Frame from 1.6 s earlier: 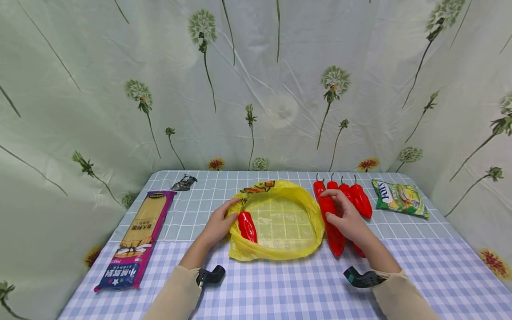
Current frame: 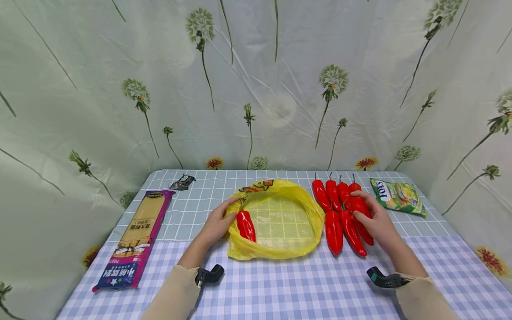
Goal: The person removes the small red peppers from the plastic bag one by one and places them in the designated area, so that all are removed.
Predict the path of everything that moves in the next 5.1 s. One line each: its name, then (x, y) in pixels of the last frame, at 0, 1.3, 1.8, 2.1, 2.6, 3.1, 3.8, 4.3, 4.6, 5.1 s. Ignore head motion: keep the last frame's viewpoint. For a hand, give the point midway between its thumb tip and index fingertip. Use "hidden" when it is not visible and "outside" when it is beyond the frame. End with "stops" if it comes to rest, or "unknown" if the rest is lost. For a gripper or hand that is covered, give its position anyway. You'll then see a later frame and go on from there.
small red pepper: (361, 220) (365, 227) stops
right hand: (353, 202) (354, 211) (357, 212) (358, 213) (358, 219) (360, 221) (361, 212) (340, 202) (323, 200) (297, 203)

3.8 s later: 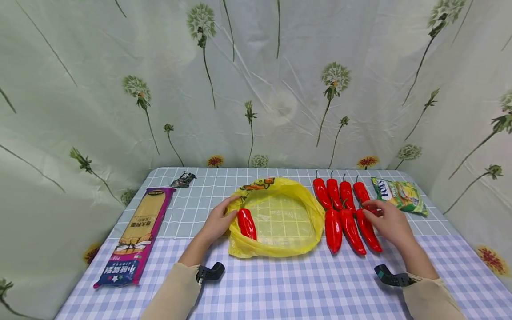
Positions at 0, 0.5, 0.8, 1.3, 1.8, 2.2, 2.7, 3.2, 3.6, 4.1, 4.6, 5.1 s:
small red pepper: (247, 224) (247, 224) (247, 224) (247, 224) (247, 224) (247, 224) (247, 224) (247, 224) (246, 224) (248, 224) (254, 222) (262, 218)
right hand: (362, 211) (341, 201) (324, 199) (298, 201) (274, 210) (259, 215) (247, 218) (243, 221) (241, 221) (242, 219) (248, 214) (256, 207)

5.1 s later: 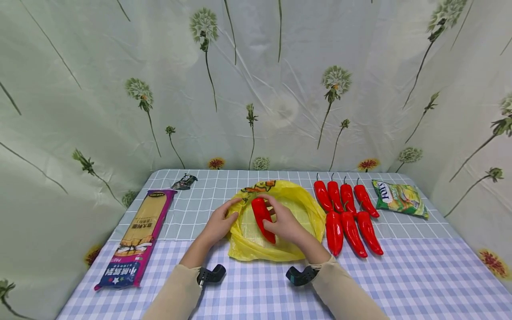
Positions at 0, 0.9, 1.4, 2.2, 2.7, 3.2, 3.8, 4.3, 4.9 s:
small red pepper: (263, 220) (287, 219) (302, 223) (341, 209) (360, 208) (373, 213) (383, 227) (385, 234) (385, 236)
right hand: (257, 209) (281, 209) (294, 214) (338, 198) (357, 196) (368, 201) (379, 214) (380, 222) (380, 223)

